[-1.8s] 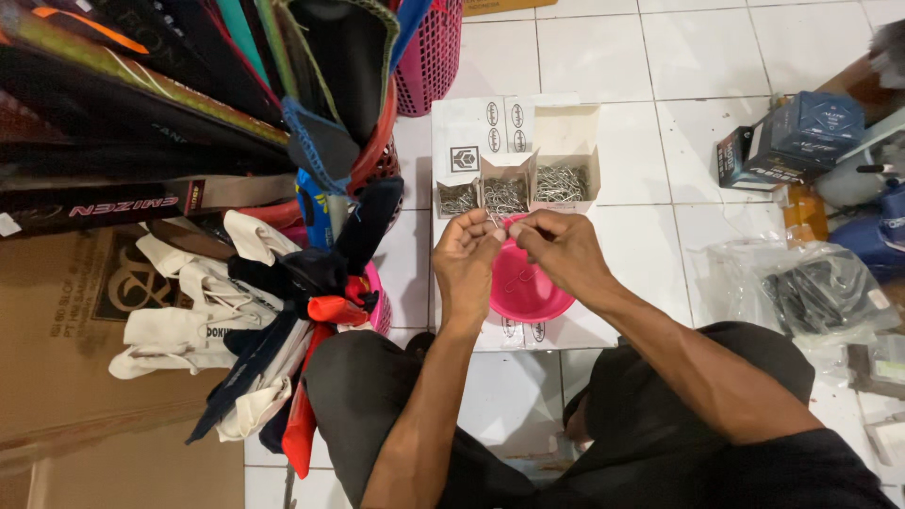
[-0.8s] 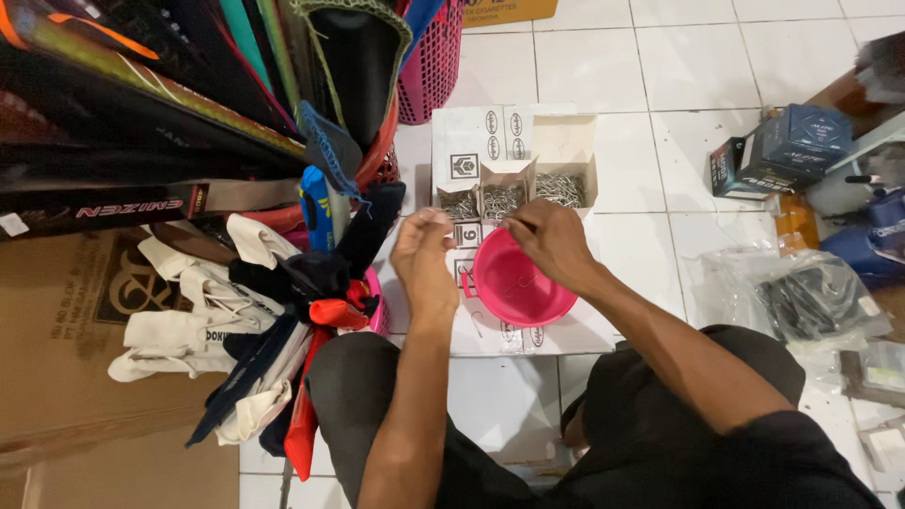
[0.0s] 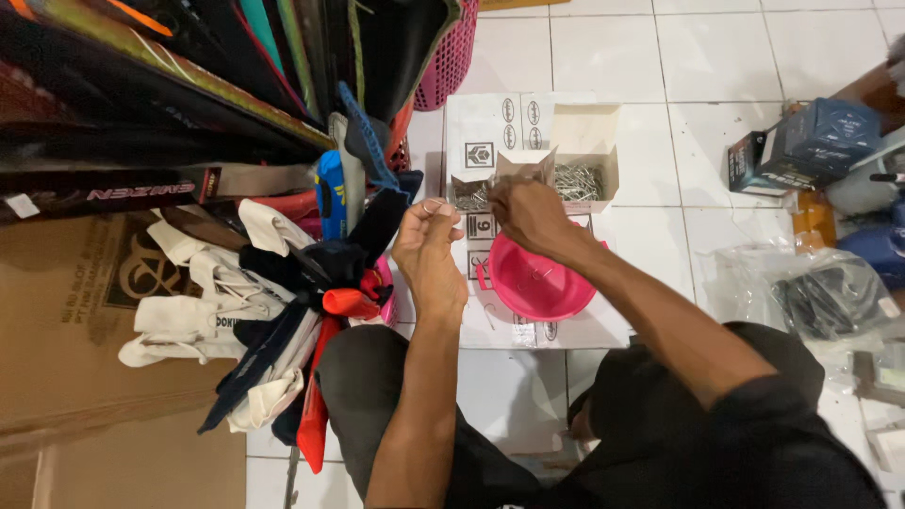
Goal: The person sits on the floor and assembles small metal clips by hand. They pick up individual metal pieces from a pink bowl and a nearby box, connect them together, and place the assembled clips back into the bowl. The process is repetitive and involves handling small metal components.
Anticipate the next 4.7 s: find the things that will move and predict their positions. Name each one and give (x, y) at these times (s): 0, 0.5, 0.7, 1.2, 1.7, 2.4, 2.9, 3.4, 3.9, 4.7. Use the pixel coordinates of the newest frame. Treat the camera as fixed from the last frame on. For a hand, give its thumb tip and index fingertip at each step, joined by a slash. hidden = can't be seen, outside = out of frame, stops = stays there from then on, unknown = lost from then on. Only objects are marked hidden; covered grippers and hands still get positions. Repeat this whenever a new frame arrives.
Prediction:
bunch of metal hooks: (451, 209) (483, 217) (486, 216) (526, 235) (526, 239) (514, 222) (512, 225) (514, 226) (509, 225) (531, 236)
small metal hook: (540, 276) (540, 262) (540, 256) (541, 241) (542, 238) (540, 222) (539, 223) (547, 229) stops
left hand: (450, 210)/(442, 205) (483, 221)/(480, 214) (485, 222)/(484, 216) (527, 241)/(529, 236) (530, 240)/(531, 234) (514, 227)/(514, 221) (514, 229)/(511, 224) (518, 231)/(514, 225) (526, 231)/(522, 227) (538, 240)/(529, 232)
right hand: (486, 210)/(493, 209) (537, 264)/(541, 262) (534, 270)/(538, 274) (550, 255)/(543, 253) (543, 230)/(542, 224) (554, 229)/(544, 229) (557, 223)/(547, 229) (564, 226)/(557, 235) stops

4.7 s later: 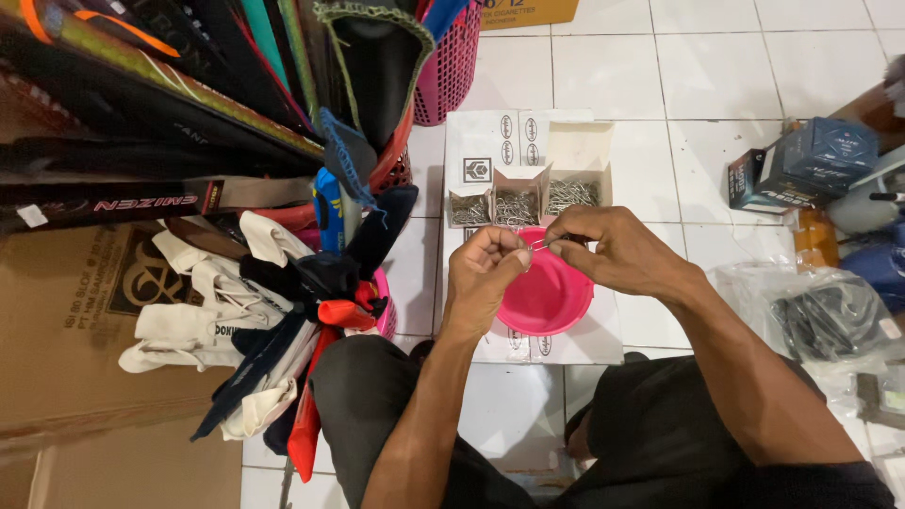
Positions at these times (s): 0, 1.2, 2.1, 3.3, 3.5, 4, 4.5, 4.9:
right hand: (554, 248)/(546, 249) (562, 242)/(551, 236) (551, 242)/(538, 241) (553, 243)/(534, 234) stops

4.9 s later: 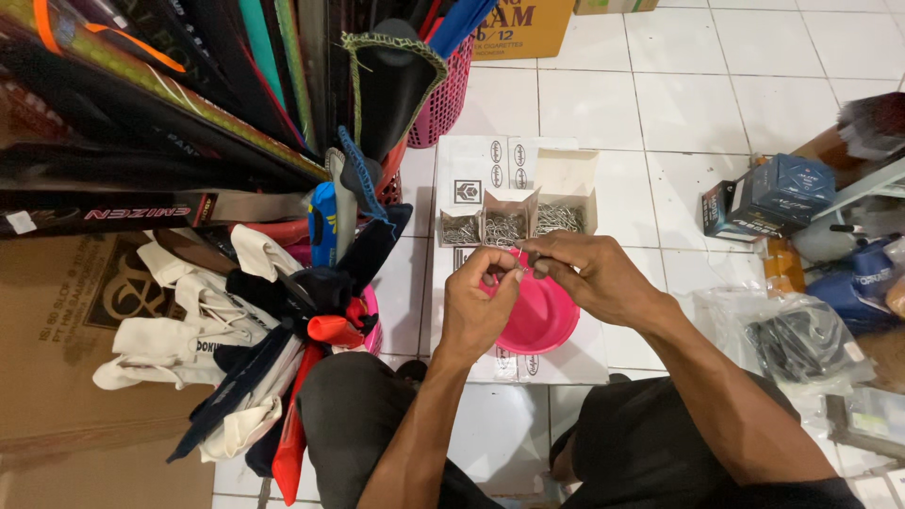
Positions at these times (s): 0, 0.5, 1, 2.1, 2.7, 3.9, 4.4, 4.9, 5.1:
bunch of metal hooks: (515, 270) (500, 257) (498, 260) (504, 257) (504, 255) (429, 230) (444, 232) (459, 243) (459, 242)
left hand: (518, 275)/(516, 269) (504, 263)/(495, 259) (502, 263)/(493, 259) (510, 261)/(502, 256) (508, 260)/(500, 257) (443, 241)/(437, 237) (456, 243)/(450, 238) (467, 248)/(462, 245) (469, 249)/(463, 245)
right hand: (541, 265)/(521, 250) (541, 266)/(529, 253) (535, 289)/(531, 290) (520, 268)/(522, 279) (520, 258)/(515, 255) (471, 230)/(480, 230) (504, 293)/(502, 291) (507, 312)/(500, 305) (508, 314)/(503, 307)

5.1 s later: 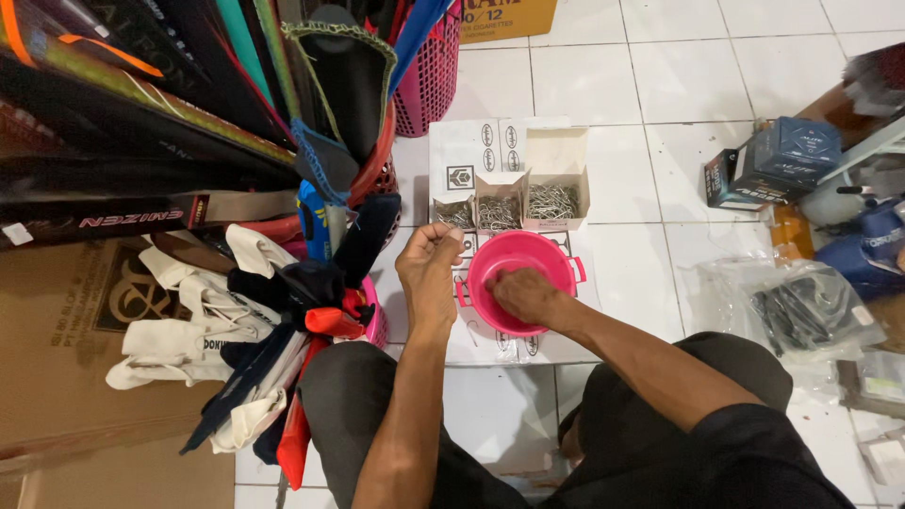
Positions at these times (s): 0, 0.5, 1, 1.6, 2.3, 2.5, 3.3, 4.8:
bunch of metal hooks: (450, 229) (465, 236) (496, 242) (493, 242) (496, 239) (498, 239) (503, 241) (429, 222)
small metal hook: hidden hidden (520, 263) (505, 251) (506, 240) (506, 240) hidden hidden
left hand: (460, 235)/(454, 231) (476, 243)/(471, 238) (499, 242)/(493, 239) (497, 243)/(492, 240) (498, 243)/(494, 239) (502, 244)/(496, 239) (502, 244)/(496, 240) (440, 231)/(435, 227)
right hand: (509, 298)/(504, 291) (520, 286)/(517, 277) (525, 259)/(515, 256) (503, 256)/(497, 251) (514, 241)/(505, 234) (513, 245)/(507, 240) (514, 243)/(514, 240) (553, 257)/(557, 246)

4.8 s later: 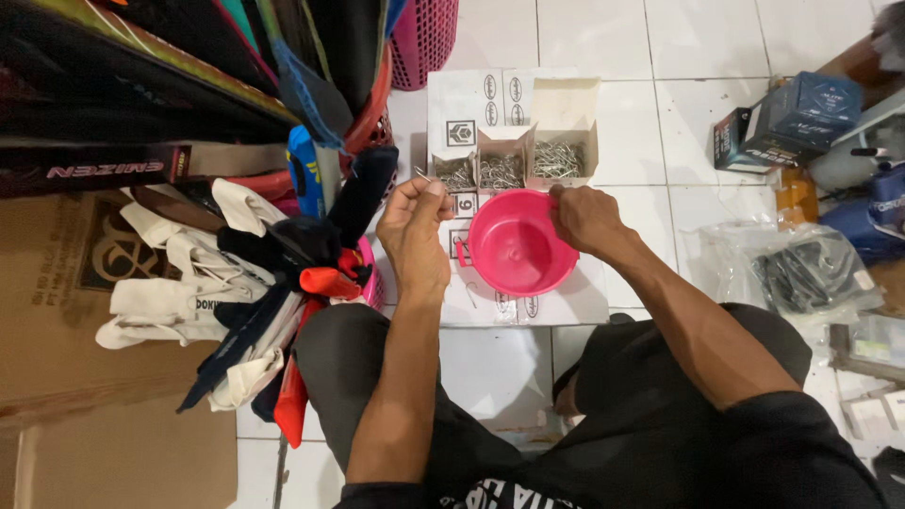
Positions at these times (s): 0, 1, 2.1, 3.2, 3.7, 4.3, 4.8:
pink plastic bowl: (522, 242) (539, 233) stops
bunch of metal hooks: (427, 178) (416, 179) (454, 184) (517, 216) (526, 213) stops
small metal hook: (472, 293) (472, 293) hidden (523, 199) (531, 201) hidden hidden
left hand: (439, 188)/(434, 184) (428, 185)/(423, 180) (460, 192)/(459, 190) (524, 220)/(522, 211) stops
right hand: (555, 218)/(559, 207) (574, 208)/(584, 200) (486, 311)/(485, 302) (532, 226)/(532, 222) (540, 228)/(534, 225) (538, 232)/(529, 221) (537, 232)/(536, 224)

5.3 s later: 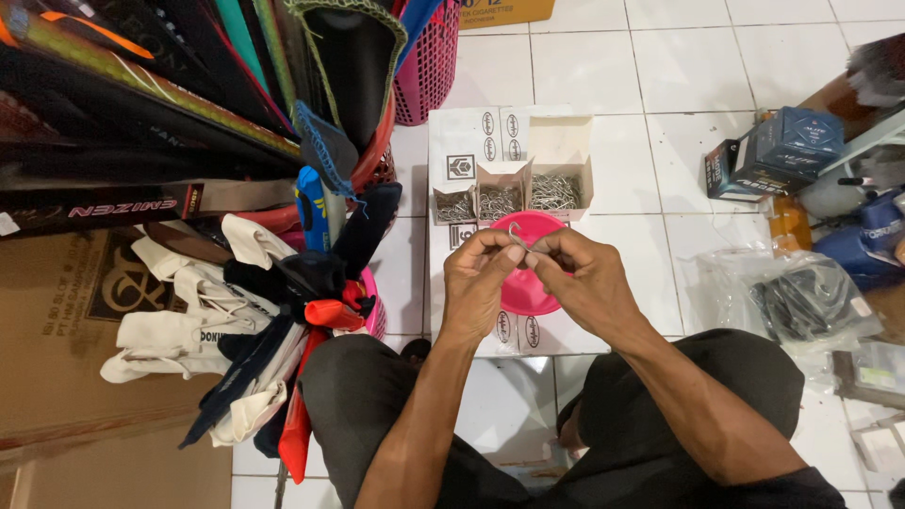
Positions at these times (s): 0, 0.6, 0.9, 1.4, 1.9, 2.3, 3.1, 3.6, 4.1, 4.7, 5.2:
bunch of metal hooks: (515, 240) (513, 241) (518, 243) (440, 223) (432, 223) (443, 222) (483, 237) (494, 238) (478, 233) (416, 220) (436, 219)
left hand: (518, 249)/(514, 243) (516, 246)/(514, 242) (520, 248)/(518, 244) (442, 226)/(441, 227) (430, 227)/(430, 228) (443, 227)/(442, 229) (488, 236)/(488, 238) (498, 240)/(498, 238) (484, 233)/(482, 235) (424, 230)/(422, 228) (435, 230)/(435, 225)
right hand: (535, 259)/(532, 255) (538, 261)/(532, 257) (535, 260)/(530, 258) (488, 319)/(486, 315) (447, 351)/(443, 335) (456, 364)/(452, 353) (524, 242)/(521, 238) (524, 246)/(522, 246) (522, 231)/(520, 231) (470, 199)/(472, 197) (457, 221)/(450, 223)

